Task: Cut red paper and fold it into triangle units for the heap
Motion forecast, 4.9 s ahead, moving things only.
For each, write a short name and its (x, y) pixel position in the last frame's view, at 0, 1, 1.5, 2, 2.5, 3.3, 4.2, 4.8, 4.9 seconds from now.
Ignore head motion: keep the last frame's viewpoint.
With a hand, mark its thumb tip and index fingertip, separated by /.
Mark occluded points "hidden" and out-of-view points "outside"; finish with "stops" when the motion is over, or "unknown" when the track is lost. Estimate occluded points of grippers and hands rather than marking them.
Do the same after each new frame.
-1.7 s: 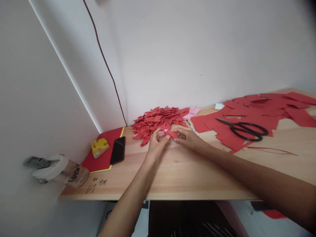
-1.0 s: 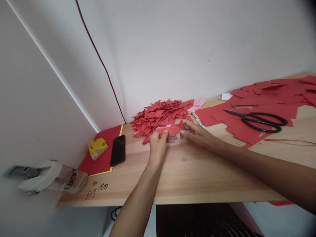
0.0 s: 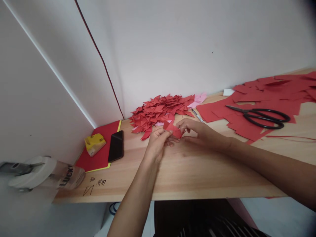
folded red paper piece: (174, 130) (175, 132) (173, 128) (178, 127) (179, 126) (179, 127) stops
left hand: (175, 131)/(172, 135) (175, 132)/(173, 130) (178, 132)/(178, 126) (180, 130)/(178, 125) (180, 130)/(178, 126) (181, 132)/(176, 126) (184, 133)/(179, 130) (184, 134)/(183, 135) (184, 135)/(184, 136)
right hand: (182, 138)/(181, 137) (183, 135)/(179, 136) (182, 128)/(181, 128) (182, 126)/(184, 127) (182, 126)/(183, 126) (180, 128)/(181, 127) (180, 127)/(187, 136) (179, 131)/(187, 139) (180, 133)/(189, 144)

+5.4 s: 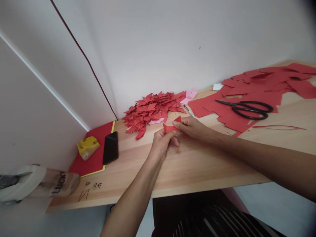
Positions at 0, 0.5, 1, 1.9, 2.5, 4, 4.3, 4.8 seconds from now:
folded red paper piece: (171, 127) (171, 124) (172, 126) (168, 122) (167, 122) (166, 122) (167, 122) (164, 124)
left hand: (177, 131)/(176, 135) (178, 130)/(175, 132) (172, 133)/(173, 132) (172, 127)/(170, 129) (171, 127)/(167, 128) (170, 127)/(163, 130) (173, 127)/(166, 126) (171, 124)/(167, 135)
right hand: (172, 123)/(181, 131) (171, 125)/(179, 130) (172, 128)/(178, 131) (171, 127)/(175, 130) (169, 128)/(174, 131) (170, 130)/(175, 135) (174, 128)/(178, 133) (172, 131)/(175, 138)

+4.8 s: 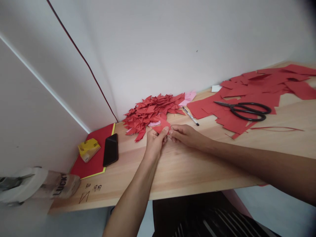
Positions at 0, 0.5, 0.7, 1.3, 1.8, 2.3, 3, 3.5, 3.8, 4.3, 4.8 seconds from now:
left hand: (169, 127)/(166, 137) (170, 128)/(165, 133) (171, 129)/(165, 129) (172, 129)/(168, 130) (174, 131)/(172, 132) (173, 130)/(170, 131) (173, 131)/(171, 132) (172, 129)/(169, 130) (171, 129)/(169, 131) (169, 129)/(163, 128) (166, 127)/(162, 130)
right hand: (170, 133)/(174, 140) (170, 129)/(171, 130) (170, 128)/(172, 128) (172, 128)/(175, 128) (171, 127)/(176, 128) (170, 128)/(176, 134) (171, 128)/(176, 134) (170, 129)/(175, 134) (170, 132)/(174, 134) (172, 131)/(175, 133) (172, 130)/(176, 132)

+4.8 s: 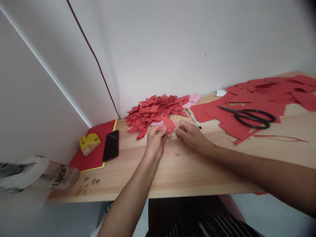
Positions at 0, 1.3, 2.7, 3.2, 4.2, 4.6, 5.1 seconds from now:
left hand: (169, 127)/(165, 129) (172, 130)/(169, 135) (168, 129)/(166, 136) (168, 129)/(166, 136) (169, 127)/(167, 134) (170, 128)/(168, 132) (170, 128)/(168, 131)
right hand: (175, 131)/(179, 133) (169, 138)/(172, 142) (169, 137)/(174, 144) (168, 136)/(174, 142) (168, 133)/(174, 139) stops

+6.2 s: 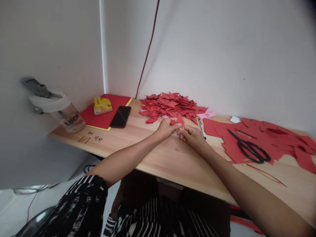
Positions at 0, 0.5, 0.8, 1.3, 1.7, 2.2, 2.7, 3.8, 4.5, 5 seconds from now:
left hand: (183, 124)/(178, 128) (185, 121)/(180, 126) (181, 118)/(175, 123) (183, 117)/(178, 123) (182, 119)/(175, 128) (181, 118)/(176, 128) (185, 122)/(180, 126) (182, 121)/(181, 113) (182, 121)/(187, 116) (180, 112)/(180, 117)
right hand: (179, 128)/(181, 136) (180, 126)/(181, 136) (176, 125)/(177, 133) (177, 126)/(178, 134) (180, 123)/(181, 132) (179, 125)/(180, 133) (178, 127)/(179, 137) (180, 124)/(181, 133) (187, 121)/(187, 116) (187, 121)/(187, 126)

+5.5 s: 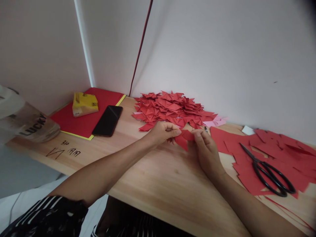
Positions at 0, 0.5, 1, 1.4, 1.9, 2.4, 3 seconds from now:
folded red paper piece: (184, 138) (183, 130) (185, 131) stops
left hand: (186, 133)/(179, 136) (178, 128)/(176, 129) (181, 132)/(179, 133) (182, 134)/(180, 138) (185, 142)/(184, 141) (183, 140)/(180, 147) (182, 139)/(175, 148)
right hand: (195, 133)/(191, 137) (192, 140)/(191, 133) (186, 140)/(184, 136) (189, 138)/(186, 137) stops

